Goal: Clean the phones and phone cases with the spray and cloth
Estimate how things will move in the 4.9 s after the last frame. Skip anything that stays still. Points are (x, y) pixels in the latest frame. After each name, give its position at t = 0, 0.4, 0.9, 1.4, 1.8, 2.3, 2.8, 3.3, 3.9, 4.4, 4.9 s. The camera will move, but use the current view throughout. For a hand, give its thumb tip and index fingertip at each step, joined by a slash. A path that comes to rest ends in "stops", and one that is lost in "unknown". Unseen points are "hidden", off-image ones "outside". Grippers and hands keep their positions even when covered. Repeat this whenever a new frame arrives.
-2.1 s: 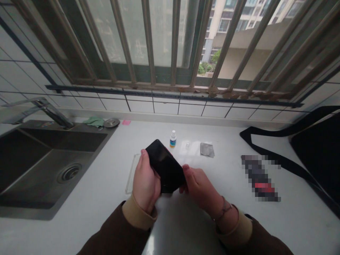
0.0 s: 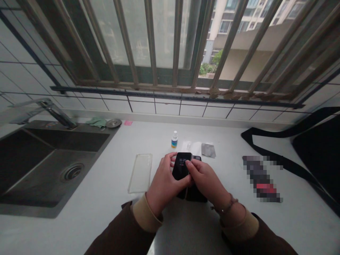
smaller light-edged phone: (182, 170) (186, 172) (187, 174) (187, 175) (186, 176) (191, 187) (175, 159) (177, 157) (176, 154) (172, 158) (169, 165)
clear phone case: (140, 173) (147, 169) (169, 172) (176, 175) (177, 177) (181, 187) (171, 168) (173, 166) (173, 164) (173, 155) (174, 166)
left hand: (190, 174)/(177, 154) (141, 160)/(140, 159) (162, 163)/(163, 157) (176, 162)/(178, 156) (179, 162)/(184, 159) (187, 166)/(188, 173) (163, 150)/(164, 154) (167, 151)/(165, 154) (165, 150)/(162, 155) (172, 153)/(166, 152) (173, 163)/(160, 149)
right hand: (186, 161)/(186, 171) (191, 158)/(192, 169) (192, 158)/(189, 168) (189, 160)/(189, 151) (190, 159)/(189, 151) (195, 153)/(193, 168) (194, 155)/(188, 171) (195, 154)/(192, 168) (178, 172)/(173, 175) (174, 177)/(173, 179) (182, 165)/(185, 158)

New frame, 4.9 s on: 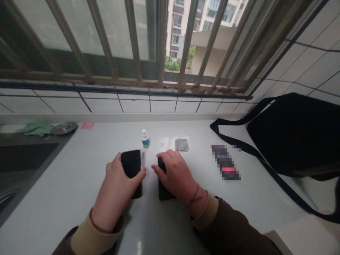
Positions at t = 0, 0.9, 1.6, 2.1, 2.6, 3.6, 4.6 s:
smaller light-edged phone: (132, 172) (134, 170) (132, 181) stops
clear phone case: (141, 171) (142, 169) (141, 180) stops
left hand: (143, 166)/(128, 154) (144, 168)/(127, 167) (142, 160)/(123, 153) unknown
right hand: (153, 167)/(156, 159) (158, 165)/(164, 157) (174, 133)/(172, 132) (160, 143)/(159, 138) (160, 140)/(156, 130) (151, 142)/(150, 137) (165, 147)/(165, 143)

